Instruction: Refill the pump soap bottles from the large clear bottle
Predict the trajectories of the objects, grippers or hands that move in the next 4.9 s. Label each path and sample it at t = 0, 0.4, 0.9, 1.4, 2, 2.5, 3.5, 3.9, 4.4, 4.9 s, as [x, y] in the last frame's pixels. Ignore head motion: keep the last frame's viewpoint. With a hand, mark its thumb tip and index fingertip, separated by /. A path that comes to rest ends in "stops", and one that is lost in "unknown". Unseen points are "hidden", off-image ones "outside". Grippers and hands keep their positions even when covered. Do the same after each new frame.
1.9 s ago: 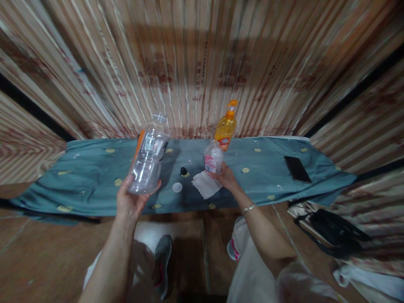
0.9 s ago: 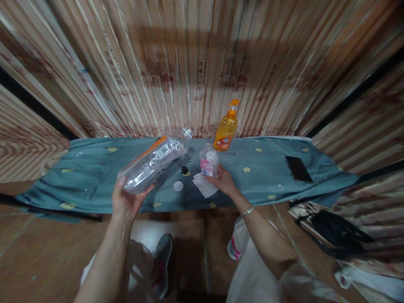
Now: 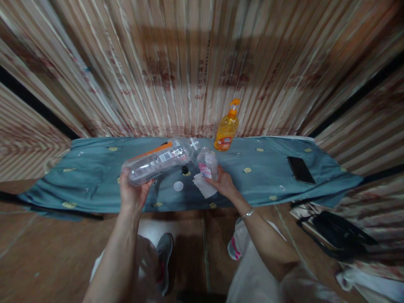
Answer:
large clear bottle with orange label: [158, 162] [156, 162] [153, 163] [153, 165] [153, 164] [153, 163] [158, 154] [155, 155] stops
left hand: [129, 165]/[136, 161] [126, 166]/[133, 162] [123, 167]/[130, 164] [123, 168]/[129, 164] [122, 167]/[129, 164] [122, 166]/[131, 163] [129, 154]/[136, 150] [125, 155]/[132, 148] stops

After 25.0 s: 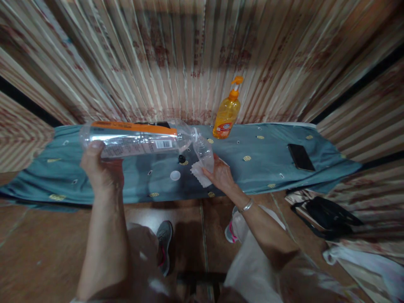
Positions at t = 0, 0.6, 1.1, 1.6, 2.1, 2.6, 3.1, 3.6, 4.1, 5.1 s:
left hand: [105, 142]/[113, 134] [104, 142]/[106, 133] [104, 142]/[105, 130] [104, 142]/[106, 133] [104, 142]/[108, 128] [104, 142]/[108, 130] [105, 142]/[105, 128] [104, 142]/[111, 130] [104, 142]/[110, 132] [105, 141]/[115, 132]

